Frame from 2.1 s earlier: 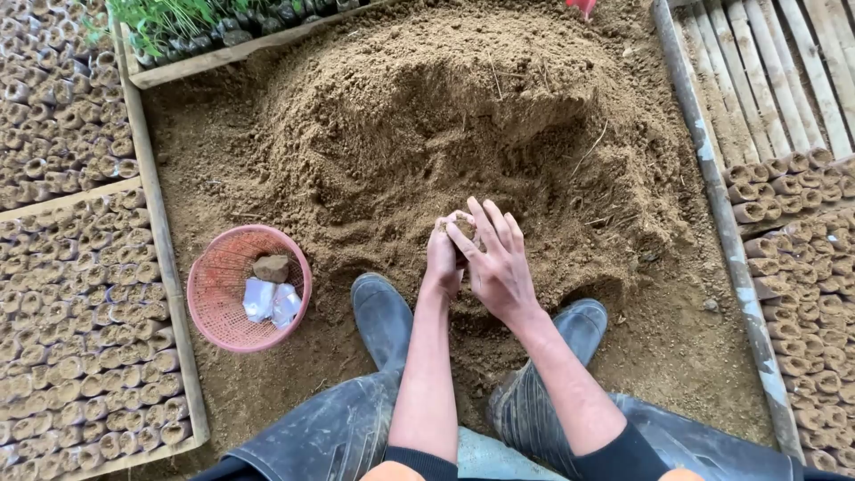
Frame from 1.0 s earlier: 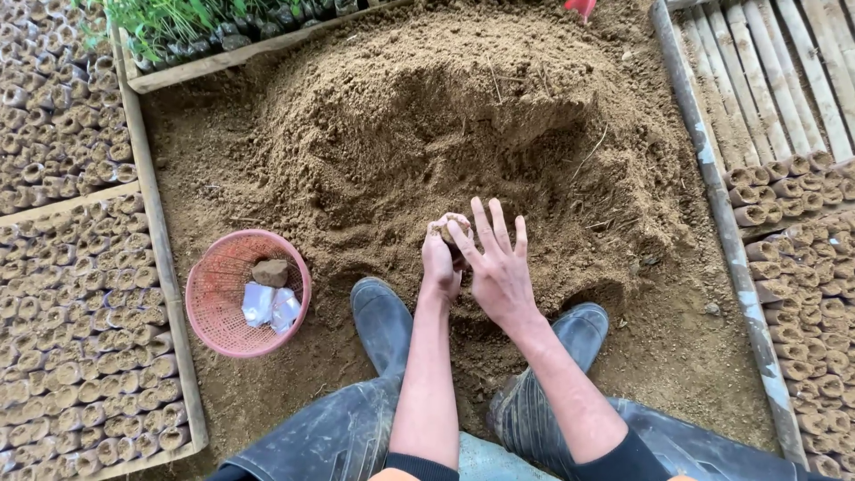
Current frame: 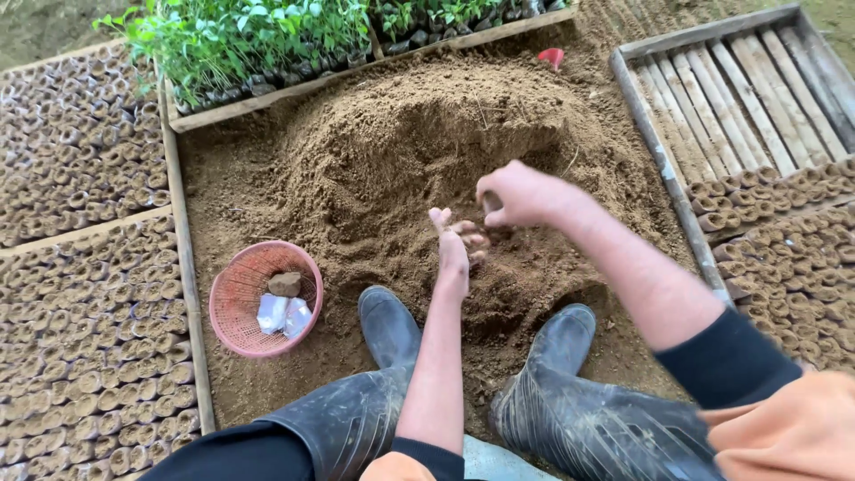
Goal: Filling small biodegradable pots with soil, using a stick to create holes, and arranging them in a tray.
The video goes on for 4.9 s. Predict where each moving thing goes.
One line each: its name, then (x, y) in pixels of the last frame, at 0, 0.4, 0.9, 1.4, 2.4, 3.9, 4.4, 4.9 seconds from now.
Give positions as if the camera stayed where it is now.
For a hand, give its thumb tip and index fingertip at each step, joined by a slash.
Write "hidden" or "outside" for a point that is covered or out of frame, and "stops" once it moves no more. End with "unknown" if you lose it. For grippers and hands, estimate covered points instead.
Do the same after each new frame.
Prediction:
small soil-filled plastic pot: (493, 203) (672, 140) (806, 93) (845, 138) (781, 168) hidden hidden hidden
left hand: (428, 206)/(472, 223) (476, 233)/(477, 230) (495, 257)/(465, 238) (467, 232)/(435, 218) (472, 223)/(442, 214) (442, 219)/(431, 227) (409, 205)/(450, 210) (411, 221)/(457, 219)
right hand: (492, 228)/(488, 217) (653, 186)/(655, 161) (774, 135)/(769, 110) (811, 154)/(823, 139) (775, 175)/(765, 174) (664, 181)/(656, 171) (483, 285)/(446, 251) (481, 276)/(443, 244)

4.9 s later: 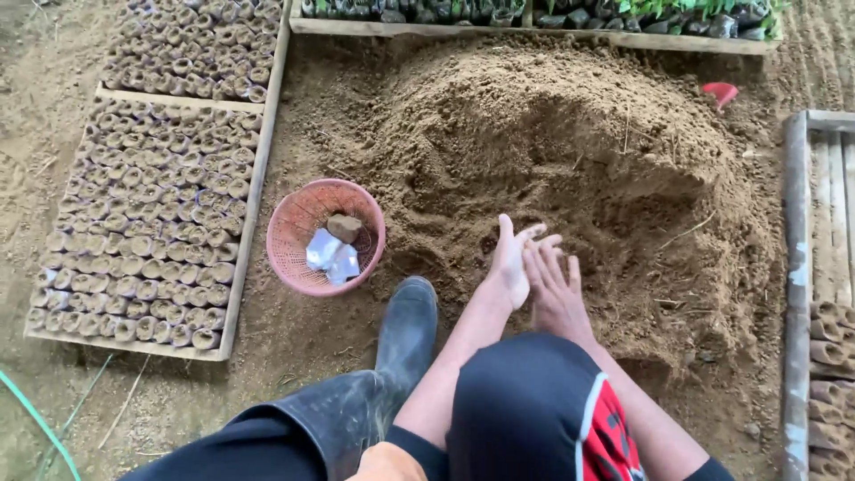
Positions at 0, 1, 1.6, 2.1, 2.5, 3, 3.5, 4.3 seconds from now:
left hand: (498, 214)/(544, 228) (562, 202)/(571, 186) (419, 170)/(434, 159) (328, 258)/(317, 247) (313, 252)/(316, 253) (299, 248)/(306, 249) (306, 243)/(304, 241) (317, 228)/(312, 210)
right hand: (545, 297)/(524, 252) (599, 297)/(597, 243) (544, 278)/(542, 250) (550, 266)/(545, 251) (533, 289)/(551, 250) (548, 278)/(545, 261) (550, 276)/(545, 263) (537, 256)/(539, 244)

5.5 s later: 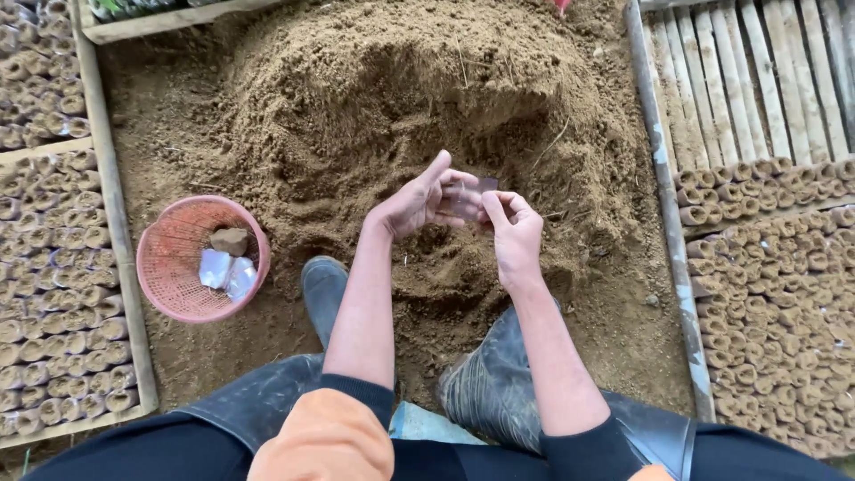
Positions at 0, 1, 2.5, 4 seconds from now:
small translucent plastic pot sleeve: (468, 198) (447, 199) (432, 228) (437, 205)
left hand: (447, 148)/(480, 183) (447, 189)/(451, 194) (441, 204)/(444, 203) (392, 158)/(419, 175)
right hand: (483, 194)/(481, 197) (459, 200)/(460, 204) (441, 218)/(440, 221) (452, 208)/(452, 211)

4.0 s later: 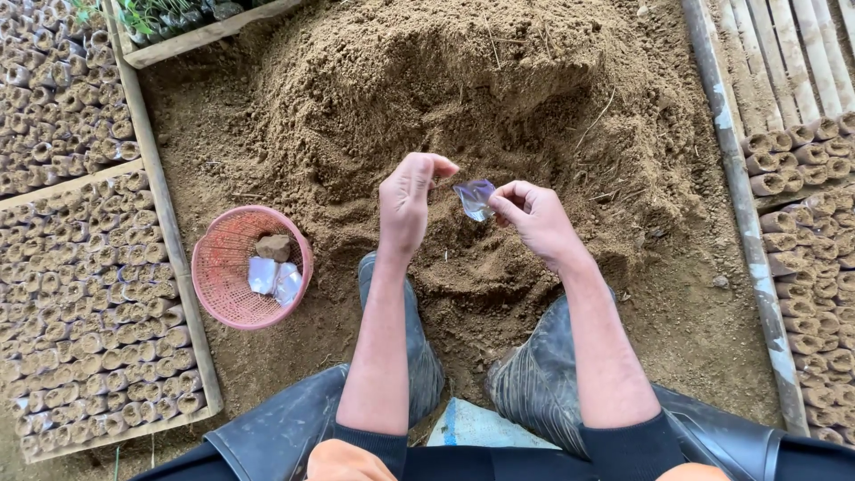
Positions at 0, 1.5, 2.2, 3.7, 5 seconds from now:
small translucent plastic pot sleeve: (474, 199) (466, 204) (457, 199) (448, 223) (429, 218)
left hand: (426, 155)/(454, 170) (462, 203)/(427, 157) (458, 193)/(453, 155) (455, 231)/(455, 226) (437, 243)/(445, 245)
right hand: (491, 201)/(491, 204) (474, 204)/(475, 212) (459, 210)/(458, 186) (477, 193)/(483, 181) (506, 226)/(487, 204)

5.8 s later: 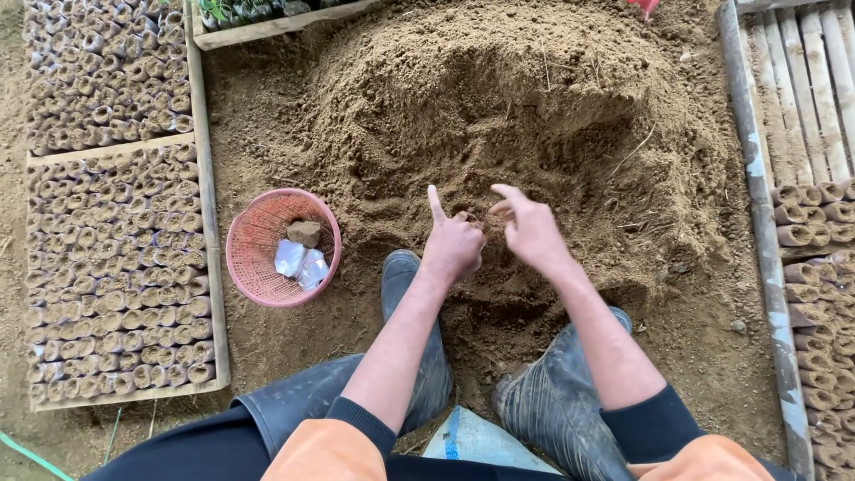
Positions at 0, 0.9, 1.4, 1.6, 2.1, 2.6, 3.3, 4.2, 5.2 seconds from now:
small translucent plastic pot sleeve: (466, 223) (476, 226) (475, 229) (476, 229) (471, 223) (471, 226) (474, 229) (486, 221) (473, 195)
left hand: (469, 245)/(475, 243) (487, 250)/(487, 242) (480, 253)/(487, 249) (481, 253)/(487, 250) (475, 245)/(483, 248) (478, 250)/(484, 255) (478, 257)/(478, 251) (471, 219)/(478, 220) (457, 170)/(480, 179)
right hand: (510, 228)/(487, 187) (500, 257)/(470, 209) (506, 260)/(502, 217) (509, 249)/(498, 223) (510, 248)/(501, 201) (492, 241)/(485, 204) (492, 260)/(494, 215) (500, 233)/(489, 208) (493, 270)/(488, 241)

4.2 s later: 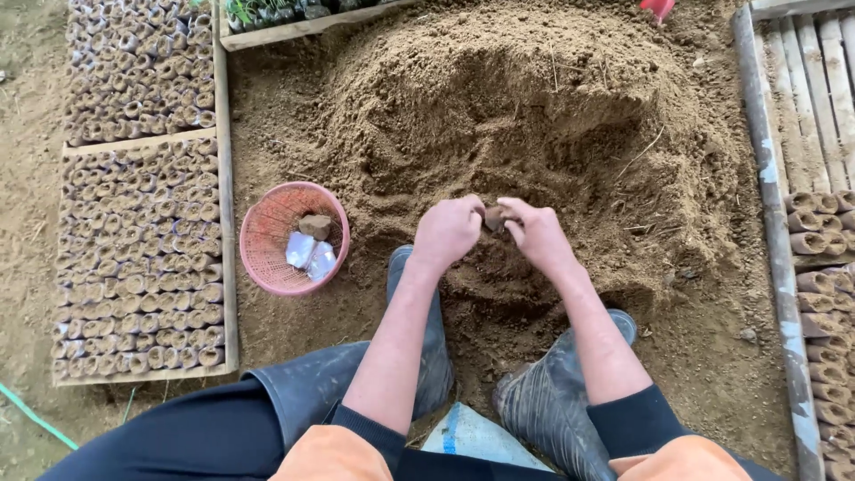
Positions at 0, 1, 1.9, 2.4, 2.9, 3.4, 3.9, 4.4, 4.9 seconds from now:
small translucent plastic pot sleeve: (493, 218) (481, 192) (517, 210) (519, 213) (523, 212) (524, 209) (517, 208) (505, 213) (472, 208)
left hand: (478, 215)/(485, 218) (466, 167)/(488, 177) (500, 186)/(525, 195) (513, 182)/(523, 209) (527, 179)/(529, 211) (524, 187)/(534, 214) (515, 184)/(530, 196) (500, 182)/(518, 194) (466, 180)/(483, 195)
right hand: (506, 230)/(496, 205) (499, 269)/(495, 240) (547, 188)/(535, 164) (544, 219)/(518, 193) (536, 218)/(536, 216) (539, 220)/(528, 215) (558, 218)/(519, 194) (535, 223)/(499, 201) (517, 241)/(505, 231)

